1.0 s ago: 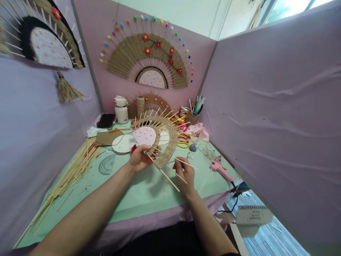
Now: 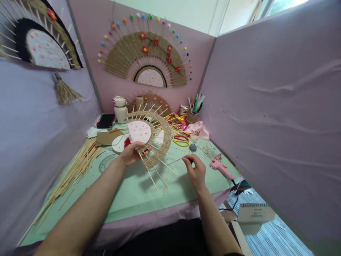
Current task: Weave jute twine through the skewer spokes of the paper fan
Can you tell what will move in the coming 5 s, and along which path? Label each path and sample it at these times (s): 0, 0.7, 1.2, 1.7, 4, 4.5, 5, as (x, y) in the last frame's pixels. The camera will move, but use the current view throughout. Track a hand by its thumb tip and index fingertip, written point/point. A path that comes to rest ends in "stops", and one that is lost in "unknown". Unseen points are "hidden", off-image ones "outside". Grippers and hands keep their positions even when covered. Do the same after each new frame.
semicircular fan with skewer spokes and jute weave: (148, 134) (151, 137) (145, 134) (138, 132) (141, 132) stops
grey twine: (184, 159) (180, 155) (190, 119) (194, 75) hidden (159, 160) (168, 152)
left hand: (145, 144)/(148, 142) (144, 139)/(150, 144) (136, 137)/(142, 139) (130, 135)/(135, 139) (132, 138)/(139, 139) stops
right hand: (184, 158)/(184, 160) (177, 157)/(177, 159) (191, 114)/(196, 119) (236, 12)/(212, 40) unknown

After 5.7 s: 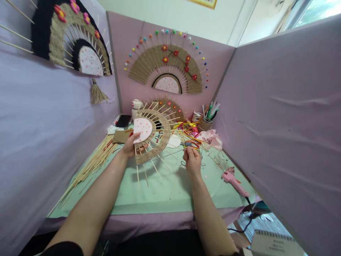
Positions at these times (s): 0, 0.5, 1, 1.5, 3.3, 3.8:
semicircular fan with skewer spokes and jute weave: (150, 132) (156, 137) (156, 139) (152, 136) (155, 139) (150, 137)
left hand: (142, 133)/(149, 137) (144, 133)/(152, 137) (147, 136)/(153, 140) (141, 132)/(142, 142) (143, 133)/(149, 137) (139, 133)/(138, 137)
right hand: (188, 146)/(184, 151) (180, 149)/(179, 154) (182, 148)/(181, 153) (184, 147)/(182, 152) (190, 145)/(190, 153) (189, 147)/(189, 148)

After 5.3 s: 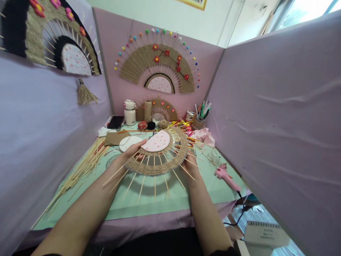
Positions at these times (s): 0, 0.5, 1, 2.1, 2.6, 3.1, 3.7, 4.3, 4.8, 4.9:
semicircular fan with skewer spokes and jute weave: (158, 148) (161, 145) (159, 146) (146, 141) (144, 142) (144, 142) (144, 142) (136, 137) stops
grey twine: (190, 151) (192, 151) hidden (186, 151) (191, 152) (183, 154) (182, 152) (179, 154) stops
left hand: (147, 141)/(147, 146) (154, 142)/(153, 133) (156, 148)/(157, 142) (135, 131)/(136, 130) (133, 131)/(135, 129) (134, 132)/(136, 130) (132, 131)/(134, 130) (125, 129)/(127, 127) stops

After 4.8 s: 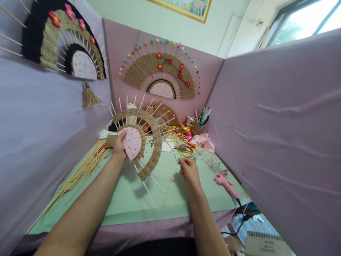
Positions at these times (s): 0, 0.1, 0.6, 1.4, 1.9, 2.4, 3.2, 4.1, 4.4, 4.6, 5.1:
semicircular fan with skewer spokes and jute weave: (139, 140) (139, 140) (139, 141) (142, 143) (151, 148) (148, 146) (145, 145) (144, 141) (147, 143) (150, 143) (155, 142)
grey twine: (178, 159) (178, 159) (176, 160) (178, 158) (175, 162) (176, 159) (182, 160) (168, 163) (169, 162) (173, 160) (182, 160)
left hand: (127, 132)/(131, 130) (128, 132)/(131, 131) (128, 132)/(130, 129) (131, 134)/(134, 130) (140, 137)/(143, 136) (137, 136)/(140, 134) (134, 135)/(137, 134) (132, 134)/(134, 133) (137, 137)/(137, 135) (143, 140)/(142, 136) (150, 146)/(151, 142)
right hand: (179, 158)/(181, 162) (178, 158)/(181, 163) (179, 159)/(178, 160) (178, 162)/(177, 152) (174, 159)/(173, 151) (177, 161)/(173, 157) (185, 160)/(182, 159) (172, 166)/(166, 163) (168, 167)/(163, 162) (170, 165)/(169, 158) (175, 167)/(172, 161)

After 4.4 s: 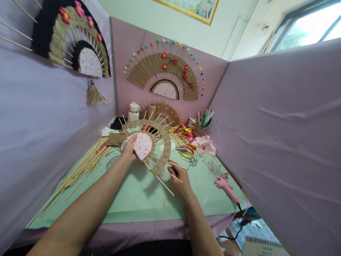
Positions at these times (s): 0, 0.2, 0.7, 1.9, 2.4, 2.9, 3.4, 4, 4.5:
semicircular fan with skewer spokes and jute weave: (149, 143) (152, 143) (157, 142) (150, 136) (149, 134) (149, 133) (147, 132) (144, 129) (147, 130)
grey twine: (170, 163) (175, 161) (184, 161) (199, 159) (188, 160) (180, 162) (183, 163) (183, 162) (174, 163)
left hand: (139, 136)/(140, 134) (145, 139)/(144, 136) (152, 145)/(153, 142) (147, 141)/(147, 136) (146, 139)/(146, 133) (146, 138)/(146, 132) (145, 138)/(144, 132) (144, 135)/(141, 129) (146, 137)/(144, 132)
right hand: (169, 167)/(165, 162) (171, 165)/(170, 158) (177, 168)/(174, 162) (203, 161)/(200, 160) (191, 163)/(187, 160) (181, 167)/(177, 163) (186, 168)/(182, 164) (185, 167)/(181, 163) (176, 167)/(171, 165)

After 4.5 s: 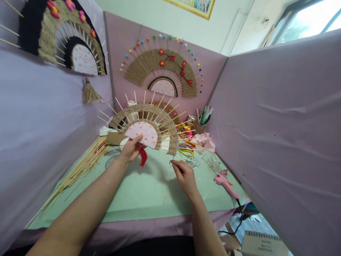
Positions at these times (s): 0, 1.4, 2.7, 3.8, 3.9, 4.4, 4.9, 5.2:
semicircular fan with skewer spokes and jute weave: (144, 129) (142, 129) (153, 137) (146, 131) stops
grey twine: (173, 161) (174, 160) (181, 165) (177, 161) (178, 163) (181, 160) stops
left hand: (144, 135)/(142, 130) (141, 134)/(140, 129) (149, 141)/(150, 134) (145, 136)/(143, 130) (145, 135)/(142, 129) (145, 135)/(141, 129) (149, 138)/(144, 130) (148, 137)/(143, 129)
right hand: (174, 164)/(170, 163) (177, 168)/(172, 161) (179, 165)/(178, 164) (183, 161)/(179, 157) (181, 162)/(181, 157) (179, 163)/(195, 153) (175, 164)/(178, 155) (179, 162)/(177, 156)

